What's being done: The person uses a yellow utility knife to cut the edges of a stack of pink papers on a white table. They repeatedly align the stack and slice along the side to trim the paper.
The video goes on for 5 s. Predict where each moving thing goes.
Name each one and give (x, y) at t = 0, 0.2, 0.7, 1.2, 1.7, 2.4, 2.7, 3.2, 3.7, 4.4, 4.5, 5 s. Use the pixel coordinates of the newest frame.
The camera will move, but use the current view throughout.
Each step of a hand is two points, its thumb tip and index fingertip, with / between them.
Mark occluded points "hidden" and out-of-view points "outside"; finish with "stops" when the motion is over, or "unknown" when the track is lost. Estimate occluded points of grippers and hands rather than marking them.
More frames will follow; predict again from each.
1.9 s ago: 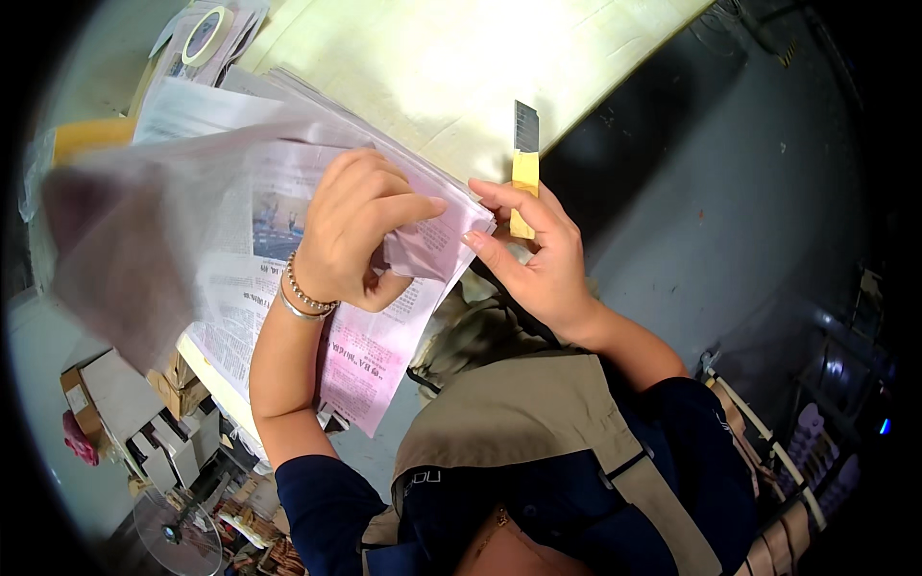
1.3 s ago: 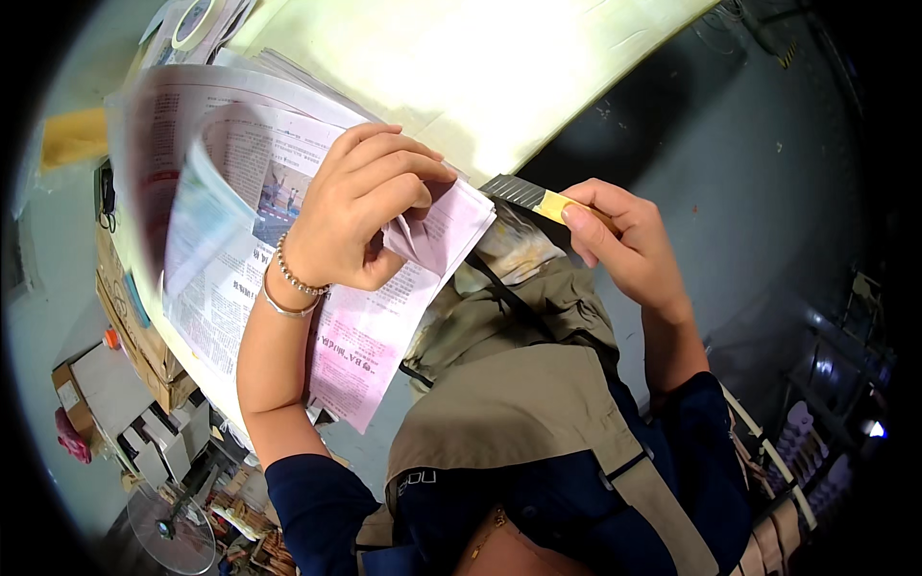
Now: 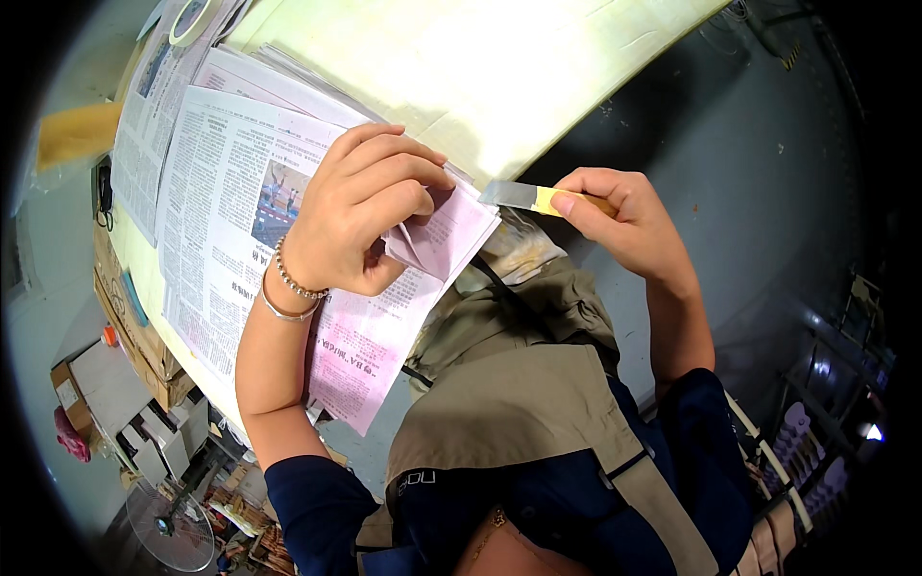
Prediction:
yellow utility knife: (547, 200) (544, 205) (532, 211) (543, 186) (528, 172) (494, 136) (493, 137) (560, 151) (545, 178) (523, 181) (517, 185) (463, 265)
stack of pink newspaper sheets: (274, 233) (273, 234) (273, 236) (270, 238) (269, 239) (264, 234) (262, 235) (267, 238) (271, 239) (268, 242) (268, 244) (253, 254)
left hand: (390, 238)/(404, 216) (400, 247)/(397, 218) (392, 231)/(405, 224) (399, 232)/(408, 224) (404, 236)/(403, 227) (380, 242)/(383, 215) (379, 244)/(383, 217) (387, 246)/(412, 211) (387, 244)/(420, 222) (414, 227)/(427, 207) (414, 225)/(428, 205) (398, 220)/(408, 197)
right hand: (556, 202)/(553, 211) (554, 204)/(548, 214) (545, 210)/(534, 214) (568, 195)/(537, 180) (501, 247)/(488, 222) (437, 210)/(453, 204) (434, 210)/(459, 214) (585, 165)/(568, 136) (561, 155)/(544, 162) (525, 154)/(518, 170) (523, 163)/(512, 177) (469, 247)/(465, 256)

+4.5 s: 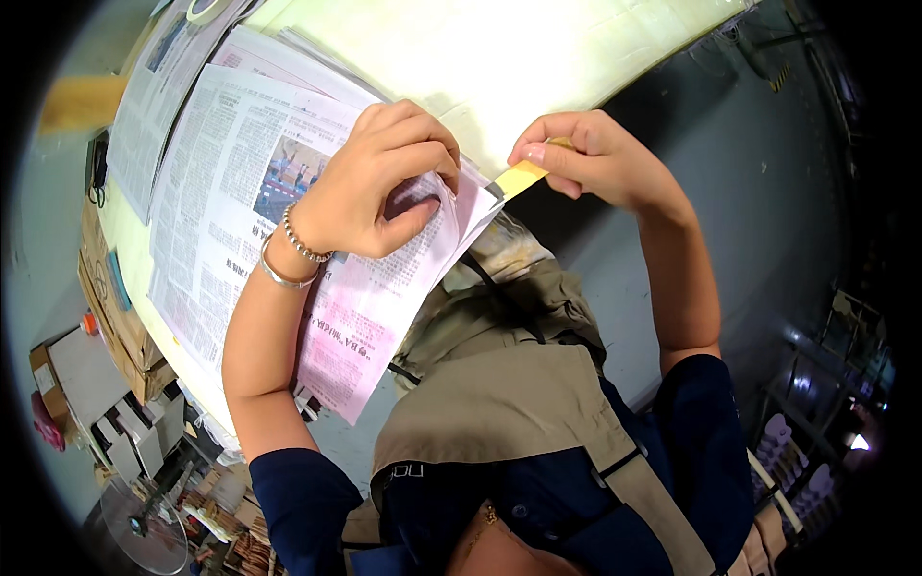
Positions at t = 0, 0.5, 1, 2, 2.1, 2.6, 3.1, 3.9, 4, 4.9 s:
yellow utility knife: (519, 177) (464, 250) (378, 353) (560, 175) (546, 167) (489, 153) (458, 149) (453, 147) (462, 148) (494, 155)
stack of pink newspaper sheets: (274, 216) (256, 226) (228, 266) (265, 199) (268, 201) (265, 221) (263, 212) (262, 215) (267, 206) (264, 215)
left hand: (419, 209)/(434, 189) (406, 201)/(417, 180) (338, 121)/(356, 118) (392, 181)/(389, 178) (386, 186)/(386, 181) (395, 216)/(388, 190) (388, 208)/(388, 188) (388, 203)/(389, 182) (401, 201)/(403, 180) (391, 190)/(413, 182)
right hand: (526, 156)/(514, 170) (472, 231)/(466, 242) (383, 344)/(383, 345) (578, 214)/(550, 197) (553, 209)/(529, 194) (463, 203)/(475, 187) (440, 185)/(448, 182) (440, 171)/(454, 179) (445, 174)/(457, 178) (466, 189)/(487, 194)

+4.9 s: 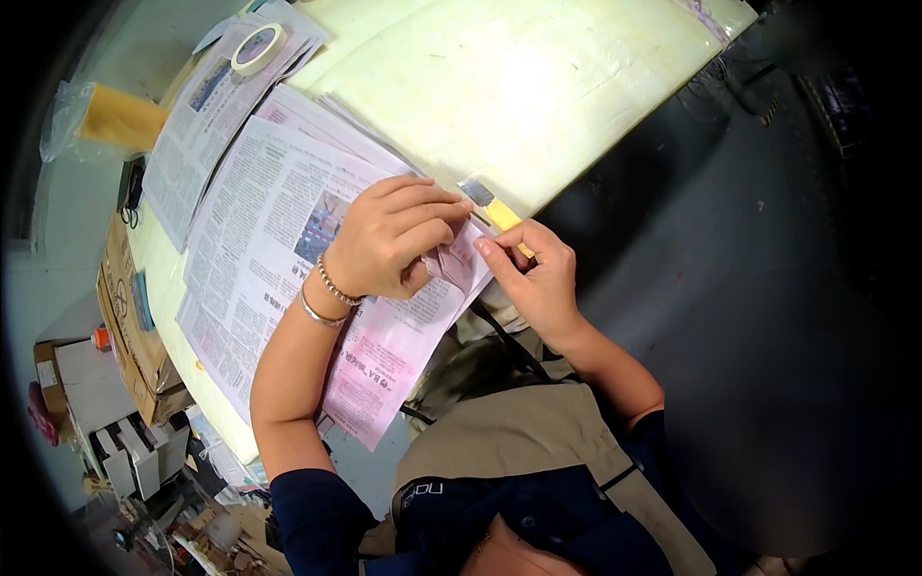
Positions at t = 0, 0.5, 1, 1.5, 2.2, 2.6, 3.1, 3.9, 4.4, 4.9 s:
yellow utility knife: (501, 216) (506, 214) (560, 222) (547, 203) (529, 222) (504, 261) (416, 367) (568, 264) (540, 205) (542, 205)
stack of pink newspaper sheets: (307, 256) (306, 256) (311, 260) (315, 257) (315, 260) (306, 264) (285, 272) (287, 266) (313, 266) (311, 262)
left hand: (417, 244)/(435, 238) (423, 254)/(432, 240) (421, 257)/(446, 239) (426, 251)/(454, 239) (425, 254)/(454, 237) (427, 248)/(445, 234) (427, 202)/(421, 199) (377, 193)/(402, 181) (423, 266)/(423, 248) (425, 264)/(431, 250)
right hand: (478, 245)/(496, 250) (488, 242)/(497, 246) (589, 207)/(568, 207) (566, 177)/(548, 190) (534, 193)/(527, 212) (514, 240)/(504, 253) (428, 358)/(423, 356) (587, 278)/(566, 265) (500, 254)/(508, 235) (491, 260)/(508, 241)

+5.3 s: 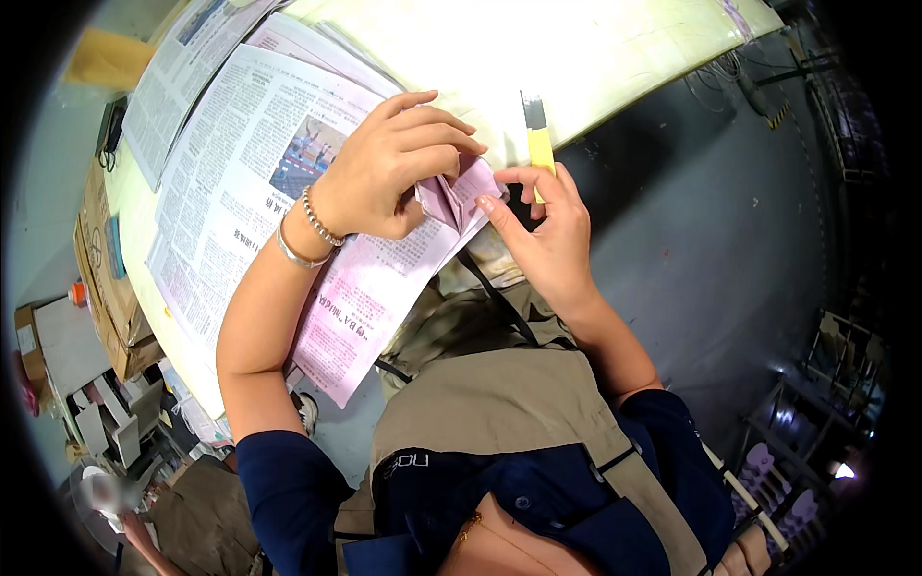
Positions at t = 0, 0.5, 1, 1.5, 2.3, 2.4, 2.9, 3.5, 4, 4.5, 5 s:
yellow utility knife: (540, 148) (541, 141) (547, 138) (538, 143) (548, 146) (528, 149) (517, 148) (505, 153) (527, 141) (531, 153) (533, 153)
left hand: (408, 192)/(432, 178) (406, 188)/(425, 178) (407, 186)/(420, 183) (417, 190)/(419, 184) (415, 199)/(418, 181) (415, 199)/(417, 181) (415, 197)/(415, 183) (411, 194)/(413, 182) (413, 202)/(408, 185) (414, 202)/(413, 188) (413, 202)/(420, 182)
right hand: (481, 204)/(504, 179) (478, 199)/(501, 176) (484, 199)/(504, 167) (480, 202)/(498, 170) (477, 208)/(510, 192) (470, 211)/(504, 201) (468, 199)/(491, 195) (459, 200)/(502, 207) (462, 200)/(497, 179) (471, 206)/(493, 171) (474, 204)/(498, 169)

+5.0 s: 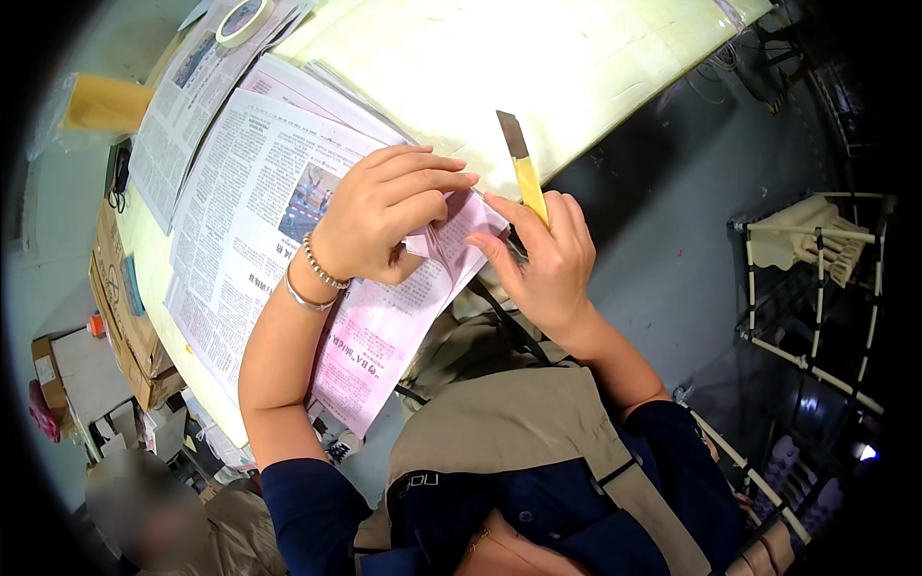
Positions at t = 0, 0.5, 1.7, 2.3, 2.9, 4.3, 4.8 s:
yellow utility knife: (527, 181) (526, 177) (510, 178) (493, 173) (487, 170) (506, 169) (507, 169)
left hand: (414, 240)/(419, 222) (415, 242)/(421, 221) (403, 242)/(413, 200) (400, 240)/(396, 216) (393, 245)/(405, 219) (395, 240)/(401, 216) (400, 238)/(401, 221)
right hand: (474, 237)/(494, 201) (474, 236)/(494, 205) (466, 229)/(484, 201) (457, 219)/(482, 220) (449, 219)/(481, 219) (455, 222)/(477, 226) (455, 218)/(476, 225)

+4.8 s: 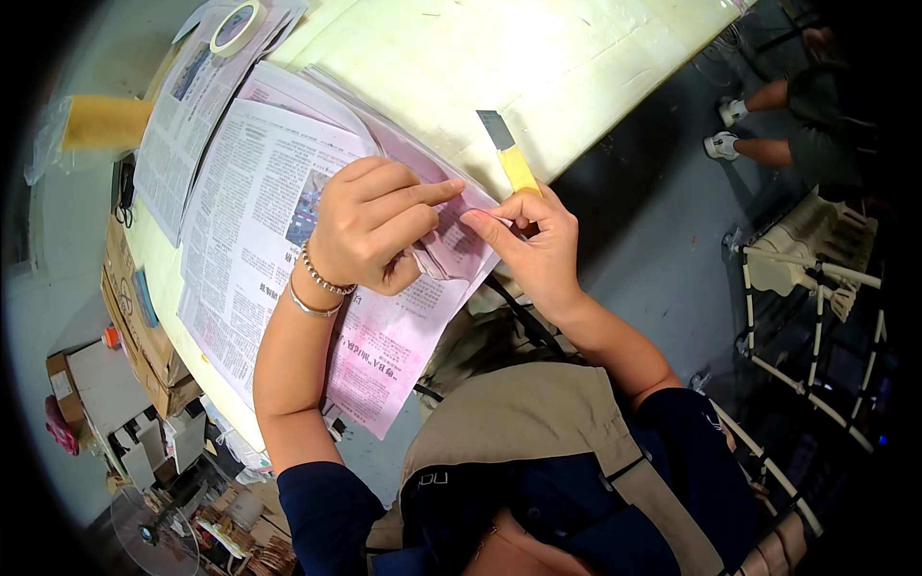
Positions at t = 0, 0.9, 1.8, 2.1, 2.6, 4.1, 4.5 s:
yellow utility knife: (516, 167) (515, 166) (518, 165) (515, 163) (521, 167) (539, 183) (536, 193)
left hand: (410, 243)/(410, 226) (410, 240)/(410, 226) (412, 242)/(418, 221) (408, 242)/(412, 223) (407, 242)/(410, 227) (428, 232)/(454, 216) (433, 220)/(461, 210)
right hand: (465, 219)/(487, 225) (464, 218)/(485, 222) (466, 220)/(486, 218) (464, 220)/(486, 220) (469, 219)/(489, 218) (537, 165)/(529, 184) (534, 176)/(524, 193)

